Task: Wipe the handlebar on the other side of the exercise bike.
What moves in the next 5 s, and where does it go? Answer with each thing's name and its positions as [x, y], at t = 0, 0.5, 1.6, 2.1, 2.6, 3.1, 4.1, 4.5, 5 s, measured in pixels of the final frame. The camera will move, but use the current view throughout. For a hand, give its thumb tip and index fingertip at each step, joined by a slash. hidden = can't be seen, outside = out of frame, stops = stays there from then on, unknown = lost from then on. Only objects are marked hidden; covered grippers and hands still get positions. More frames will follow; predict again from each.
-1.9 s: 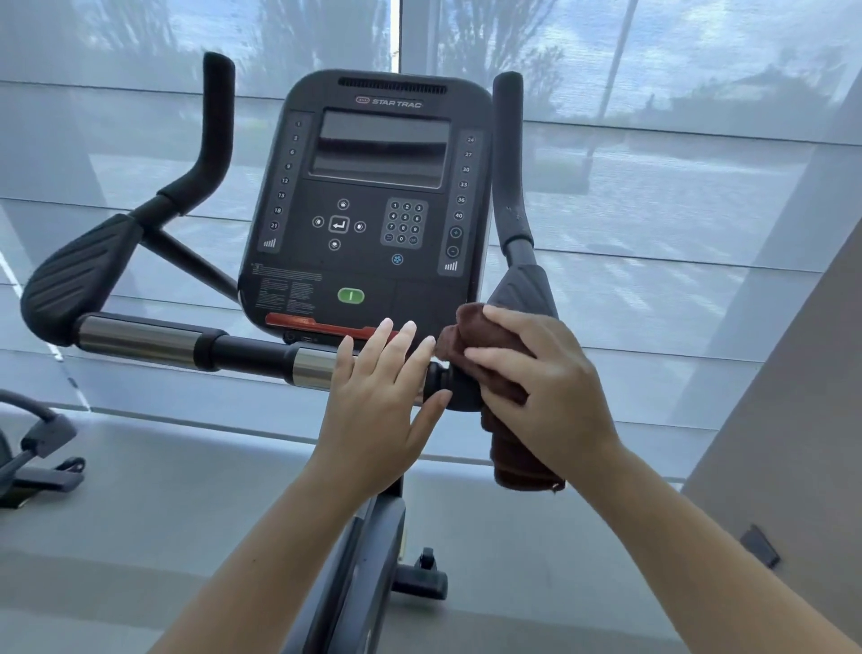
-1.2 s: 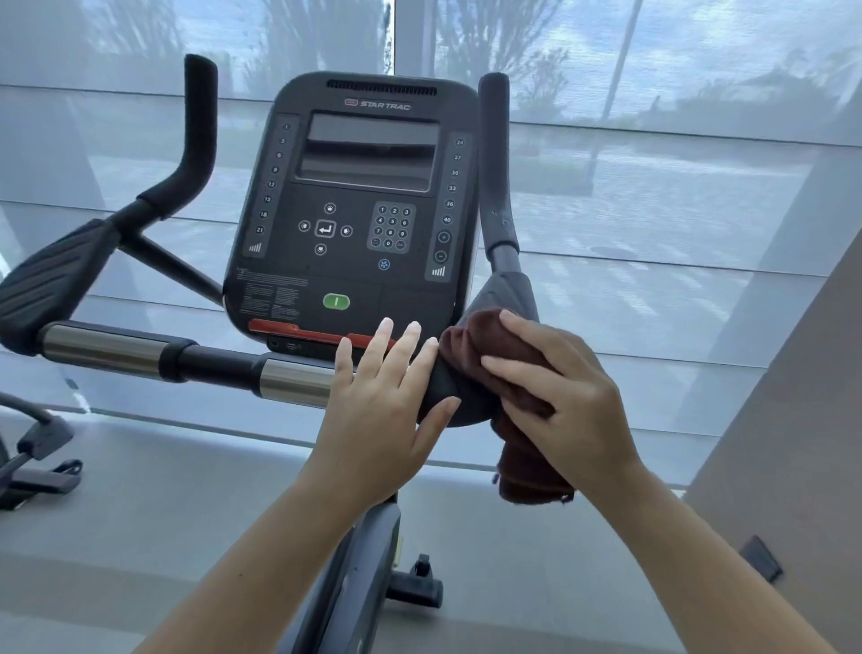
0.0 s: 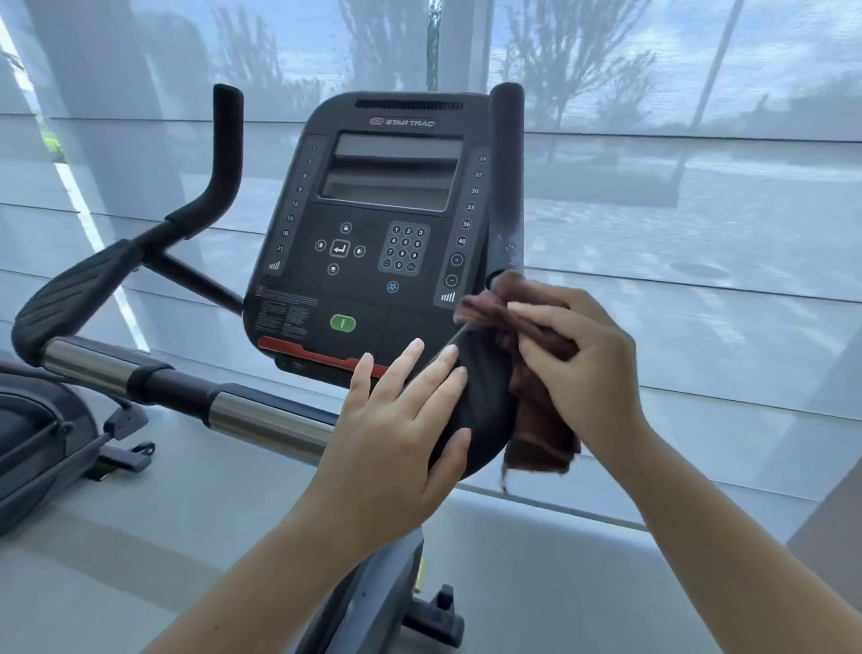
brown towel: [532, 375] [531, 395] [501, 495] [508, 502] [527, 366] [552, 360] [528, 308] [540, 328] [568, 273]
left hand: [460, 426]/[457, 379] [476, 421]/[476, 374] [473, 415]/[473, 369] [464, 416]/[475, 378] [454, 429]/[456, 387] [505, 387]/[507, 331] [539, 360]/[525, 323] [523, 364]/[505, 334] [528, 320]/[496, 268]
right hand: [519, 336]/[508, 306] [544, 351]/[540, 330] [504, 421]/[529, 400] [501, 438]/[518, 406] [484, 319]/[481, 302] [528, 317]/[525, 290] [491, 279]/[484, 275] [476, 294]/[476, 295] [551, 228]/[537, 221]

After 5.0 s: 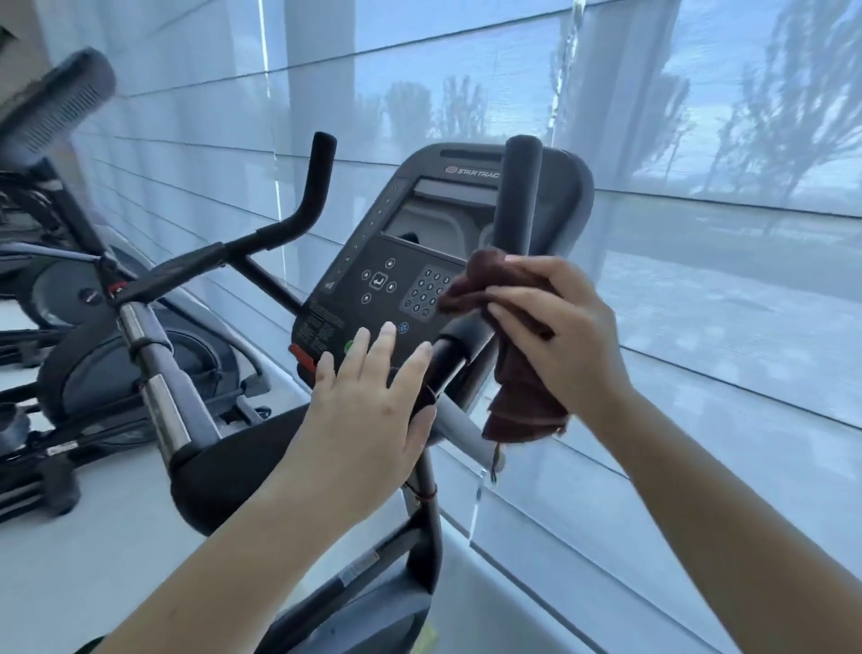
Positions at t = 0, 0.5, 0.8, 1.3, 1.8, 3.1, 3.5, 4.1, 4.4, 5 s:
brown towel: [512, 357] [499, 337] [498, 349] [495, 357] [520, 332] [519, 247] [518, 259] [485, 333] [486, 315] [508, 243]
left hand: [429, 397]/[424, 329] [434, 393]/[401, 364] [441, 391]/[411, 340] [440, 391]/[410, 332] [454, 377]/[424, 306] [465, 352]/[480, 305] [461, 354]/[478, 309] [457, 354]/[470, 311] [458, 355]/[460, 307] [465, 354]/[461, 296]
right hand: [495, 300]/[488, 288] [479, 287]/[475, 283] [464, 307]/[457, 302] [458, 306]/[452, 300] [501, 274]/[496, 259] [520, 208]/[534, 178] [522, 217]/[538, 185] [488, 298]/[487, 276] [486, 274]/[483, 259] [506, 214]/[526, 177]

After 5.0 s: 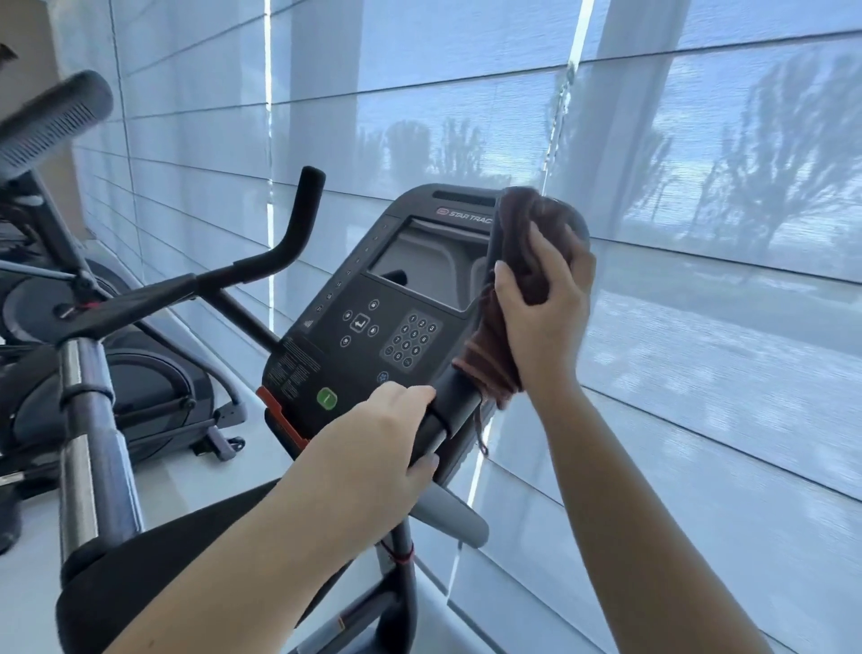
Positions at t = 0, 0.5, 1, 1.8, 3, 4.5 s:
brown towel: [498, 299] [488, 354] [464, 296] [485, 261] [441, 429] [519, 359]
left hand: [446, 431]/[444, 361] [410, 490]/[434, 406] [229, 514]/[352, 441] [225, 521]/[278, 438] [292, 514]/[366, 445] [456, 412]/[490, 356]
right hand: [497, 269]/[521, 231] [490, 316]/[503, 283] [456, 285]/[458, 275] [461, 218]/[462, 204] [433, 375]/[434, 358] [517, 305]/[527, 283]

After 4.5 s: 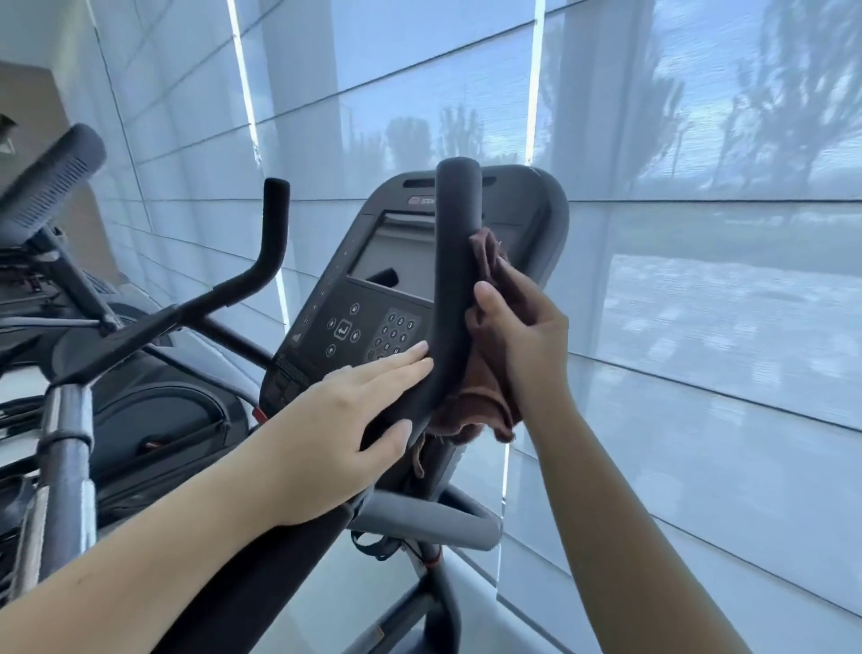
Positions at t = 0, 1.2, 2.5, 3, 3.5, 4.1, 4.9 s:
brown towel: [485, 348] [469, 341] [476, 315] [477, 340] [476, 333] [454, 473] [427, 584]
left hand: [410, 418]/[442, 350] [385, 423]/[407, 378] [452, 382]/[444, 335] [449, 384]/[446, 333] [446, 385]/[445, 333] [395, 452]/[409, 390] [338, 549]/[362, 465]
right hand: [473, 288]/[482, 262] [456, 289]/[473, 242] [464, 259]/[470, 219] [466, 284]/[457, 246] [465, 274]/[462, 236] [443, 395]/[467, 354] [399, 481]/[416, 428]

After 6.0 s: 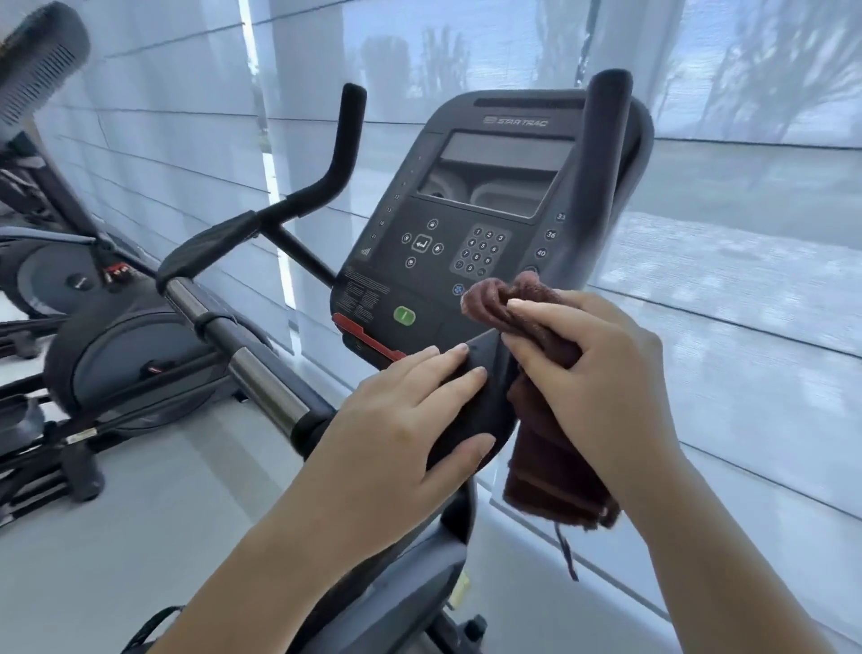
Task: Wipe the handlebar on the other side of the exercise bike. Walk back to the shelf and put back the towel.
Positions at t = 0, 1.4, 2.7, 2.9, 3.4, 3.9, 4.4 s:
brown towel: [539, 405] outside hidden hidden hidden hidden hidden
left hand: [491, 434]/[482, 372] [445, 586]/[453, 520] unknown
right hand: [503, 336]/[500, 301] [559, 574]/[555, 514] unknown

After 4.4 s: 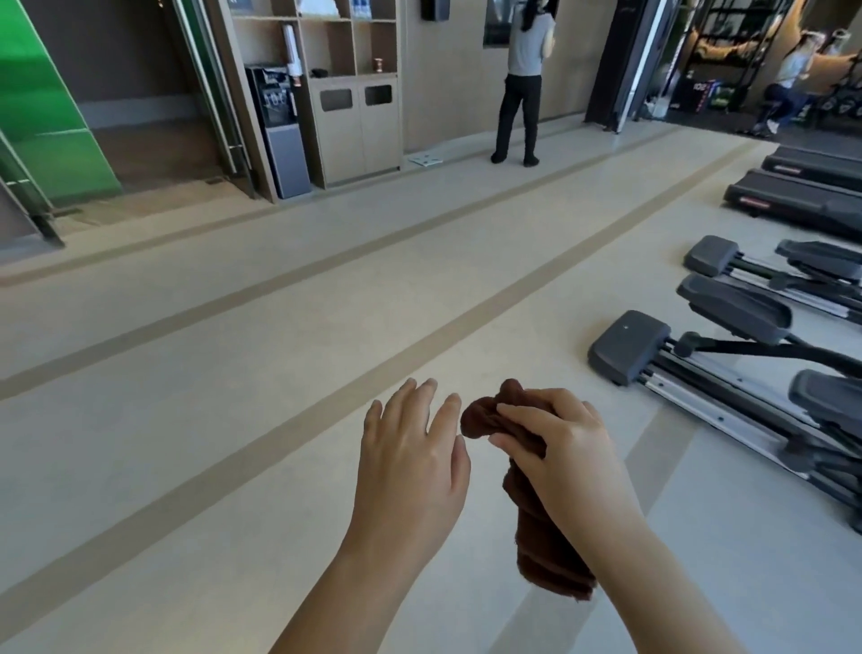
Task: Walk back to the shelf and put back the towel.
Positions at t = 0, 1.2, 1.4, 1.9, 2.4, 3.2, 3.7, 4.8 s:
brown towel: [527, 488] [355, 167] [339, 158] [297, 125] [315, 104] [309, 83] [320, 74] [315, 50]
left hand: [448, 447]/[447, 409] [332, 162]/[331, 150] [318, 155]/[316, 146] [280, 125]/[279, 118] [303, 100]/[302, 94] [299, 84]/[298, 79] [311, 73]/[311, 69] [304, 47]/[303, 43]
right hand: [494, 438]/[496, 409] [343, 157]/[345, 147] [328, 150]/[329, 142] [289, 117]/[291, 111] [309, 96]/[311, 91] [303, 78]/[304, 75] [317, 69]/[317, 65] [310, 46]/[310, 43]

